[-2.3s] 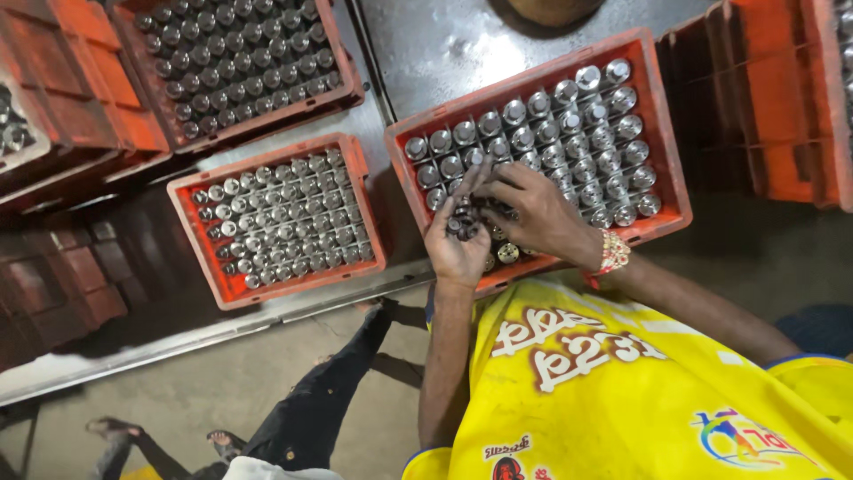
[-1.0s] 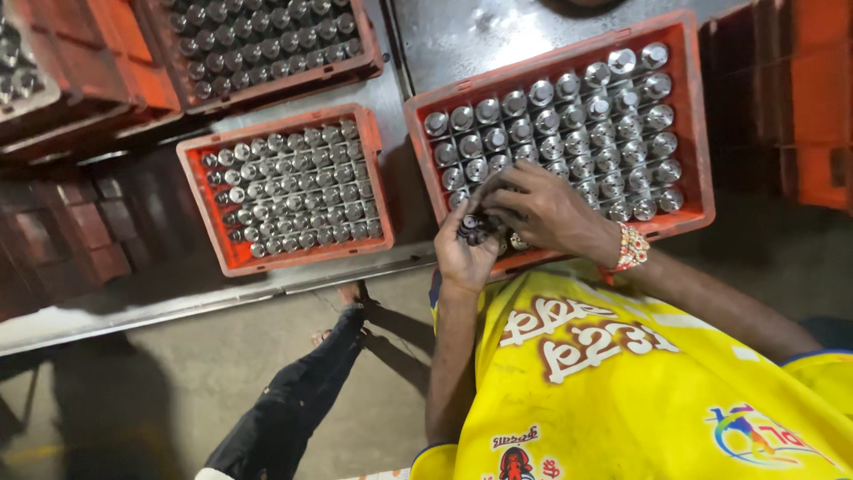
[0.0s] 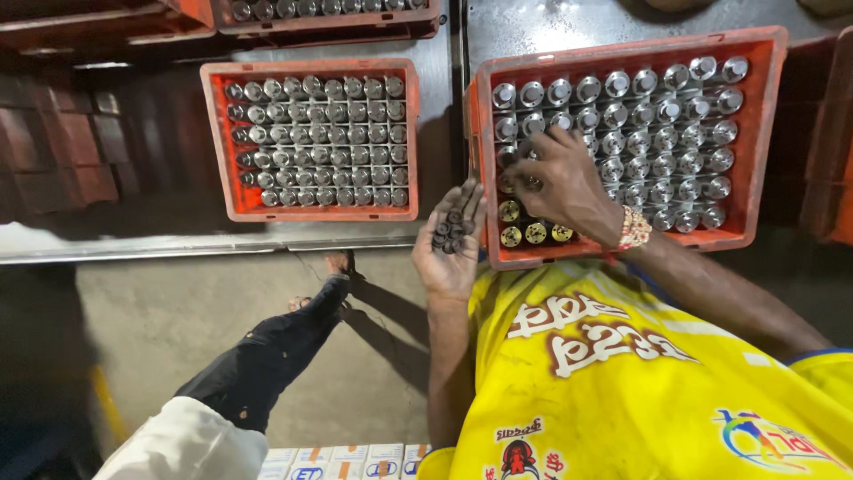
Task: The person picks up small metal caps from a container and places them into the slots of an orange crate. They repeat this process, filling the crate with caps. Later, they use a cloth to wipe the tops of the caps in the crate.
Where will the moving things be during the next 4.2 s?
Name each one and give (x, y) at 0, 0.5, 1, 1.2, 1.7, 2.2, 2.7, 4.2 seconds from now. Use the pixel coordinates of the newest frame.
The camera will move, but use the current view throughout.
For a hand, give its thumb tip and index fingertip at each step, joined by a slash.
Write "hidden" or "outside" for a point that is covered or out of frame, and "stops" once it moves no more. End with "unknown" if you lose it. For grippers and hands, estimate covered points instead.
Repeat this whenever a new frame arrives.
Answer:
handful of small dark metal caps: (450, 233) (461, 229) (461, 224) (459, 219) (467, 222) (465, 216) (469, 219) (483, 219)
left hand: (433, 215)/(456, 191) (447, 207)/(477, 178) (446, 204)/(474, 183) (443, 199)/(470, 178) (456, 199)/(486, 174) (452, 197)/(476, 180) (458, 194)/(490, 169) (475, 191)/(503, 171)
right hand: (516, 189)/(508, 175) (487, 241)/(487, 229) (543, 184)/(538, 157) (533, 209)/(531, 181) (492, 232)/(490, 213) (556, 166)/(556, 157) (499, 208)/(496, 191) (519, 204)/(519, 188)

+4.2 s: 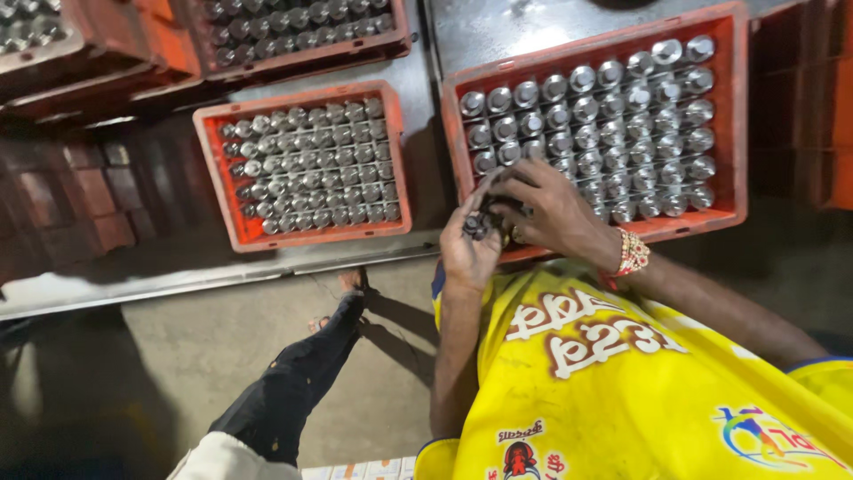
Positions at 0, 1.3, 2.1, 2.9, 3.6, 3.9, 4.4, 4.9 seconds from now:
handful of small dark metal caps: (476, 224) (474, 222) (482, 220) (492, 222) (492, 217) (495, 211) (499, 203) (498, 201)
left hand: (465, 197)/(490, 175) (466, 197)/(496, 177) (477, 197)/(505, 182) (485, 190)/(522, 175) (484, 190)/(516, 180) (480, 196)/(503, 191) (486, 184)/(516, 174) (486, 180)/(519, 167)
right hand: (506, 206)/(503, 190) (561, 170)/(566, 155) (594, 144)/(612, 135) (519, 221)/(514, 203) (544, 201)/(552, 186) (636, 134)/(649, 126) (584, 165)/(588, 160) (555, 192)/(559, 176)

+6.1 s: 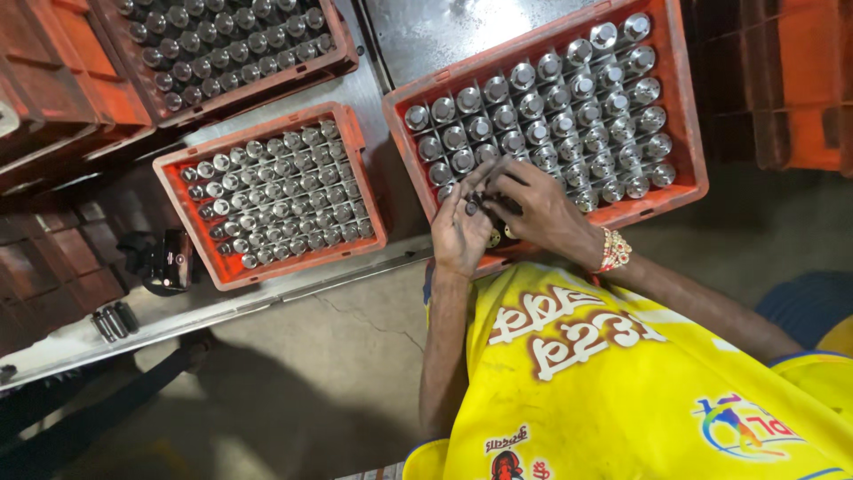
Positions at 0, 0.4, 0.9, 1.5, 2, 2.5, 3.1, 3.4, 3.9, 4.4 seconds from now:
handful of small dark metal caps: (473, 203) (470, 207) (470, 205) (470, 206) (471, 208) (468, 209) (477, 209) (486, 220) (486, 214) hidden
left hand: (456, 183)/(488, 161) (456, 188)/(487, 171) (458, 188)/(488, 175) (460, 186)/(493, 166) (464, 188)/(495, 176) (459, 190)/(490, 177) (461, 186)/(497, 169) (469, 187)/(507, 176) (482, 184)/(509, 180) (477, 174)/(520, 166)
right hand: (493, 207)/(493, 190) (579, 148)/(586, 134) (642, 125)/(645, 107) (505, 203)/(512, 190) (638, 121)/(662, 113) (643, 140)/(653, 132) (547, 180)/(547, 165) (511, 216)/(511, 204) (605, 151)/(615, 136) (508, 219)/(509, 205)

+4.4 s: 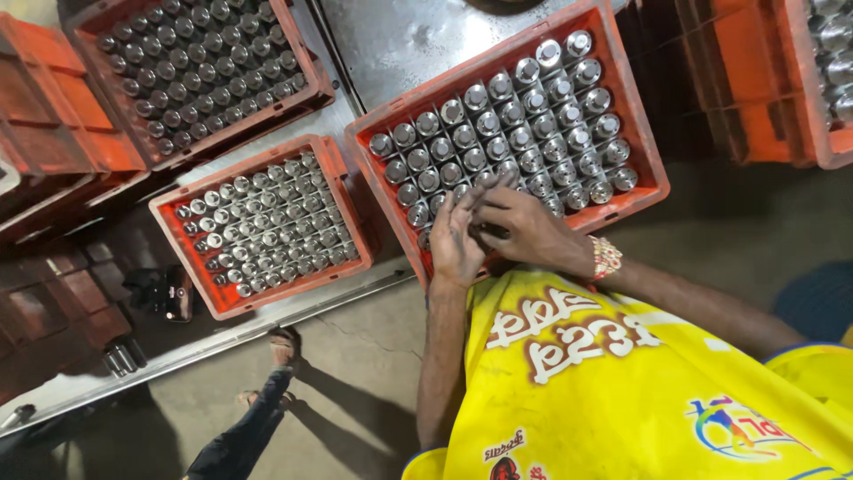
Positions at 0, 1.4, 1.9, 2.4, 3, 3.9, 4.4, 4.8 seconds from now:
handful of small dark metal caps: hidden hidden hidden hidden outside (491, 170) (484, 183) (479, 202)
left hand: (453, 191)/(494, 180) (454, 249)/(450, 241) (450, 243)/(447, 237) (443, 229)/(441, 224) (432, 218)/(429, 214) (466, 135)/(482, 121) (465, 138)/(486, 128) (460, 156)/(487, 144)
right hand: (484, 233)/(483, 219) outside outside unknown

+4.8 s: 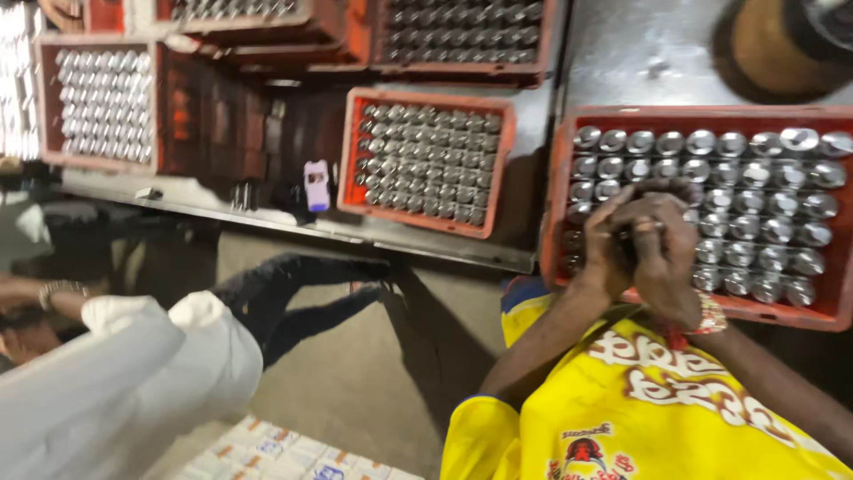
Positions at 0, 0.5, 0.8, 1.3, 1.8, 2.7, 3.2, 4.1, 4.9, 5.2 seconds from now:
handful of small dark metal caps: (626, 236) (631, 227) (623, 228) (624, 233) (606, 237) (604, 228) (567, 234) (598, 224) (605, 228) (599, 223)
left hand: (626, 190)/(661, 192) (633, 186)/(659, 184) (632, 194)/(652, 191) (632, 196)/(641, 202) (608, 198)/(634, 198) (600, 194)/(629, 193) (557, 207)/(581, 205) (590, 193)/(622, 195) (593, 197)/(623, 197) (585, 198)/(599, 193)
right hand: (640, 218)/(622, 222) (650, 216)/(616, 202) (640, 208)/(623, 186) (636, 195)/(649, 197) (605, 216)/(610, 211) (580, 214)/(590, 203) (733, 269)/(752, 262) (691, 233)/(701, 233) (601, 253)/(604, 232) (595, 264)/(603, 248)

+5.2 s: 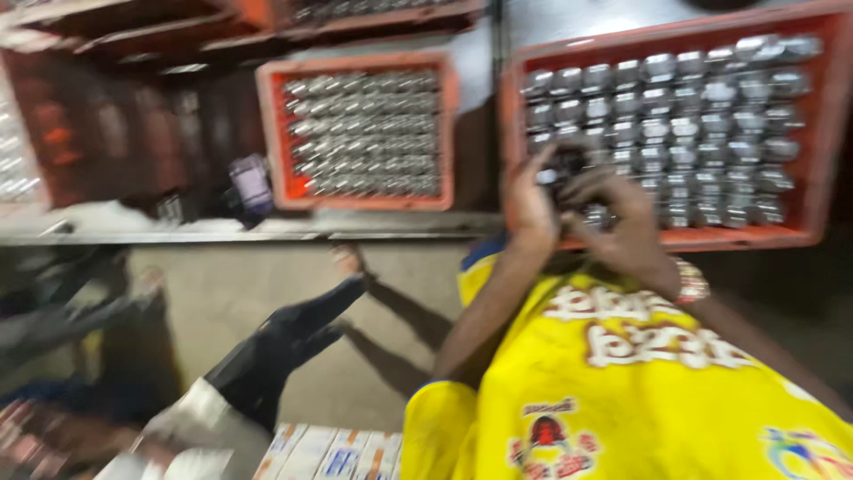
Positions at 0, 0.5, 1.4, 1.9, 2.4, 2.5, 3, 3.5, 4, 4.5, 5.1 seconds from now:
handful of small dark metal caps: (561, 171) (546, 187) (559, 171) (555, 173) (556, 181) (549, 181) (539, 180) (555, 169) (545, 174) (543, 174) (505, 180)
left hand: (543, 147)/(557, 138) (529, 159)/(552, 157) (538, 145)/(565, 139) (534, 147)/(563, 143) (535, 156)/(561, 152) (530, 157)/(554, 154) (522, 155)/(542, 153) (536, 145)/(558, 140) (527, 151)/(556, 144) (522, 157)/(551, 151) (482, 161)/(502, 154)
right hand: (565, 218)/(571, 200) (555, 254)/(549, 241) (619, 183)/(624, 173) (562, 209)/(565, 195) (560, 228)/(563, 208) (565, 230)/(568, 210) (637, 172)/(648, 160) (636, 198)/(623, 171) (548, 208)/(553, 192) (554, 221)/(556, 204) (582, 177)/(592, 164)

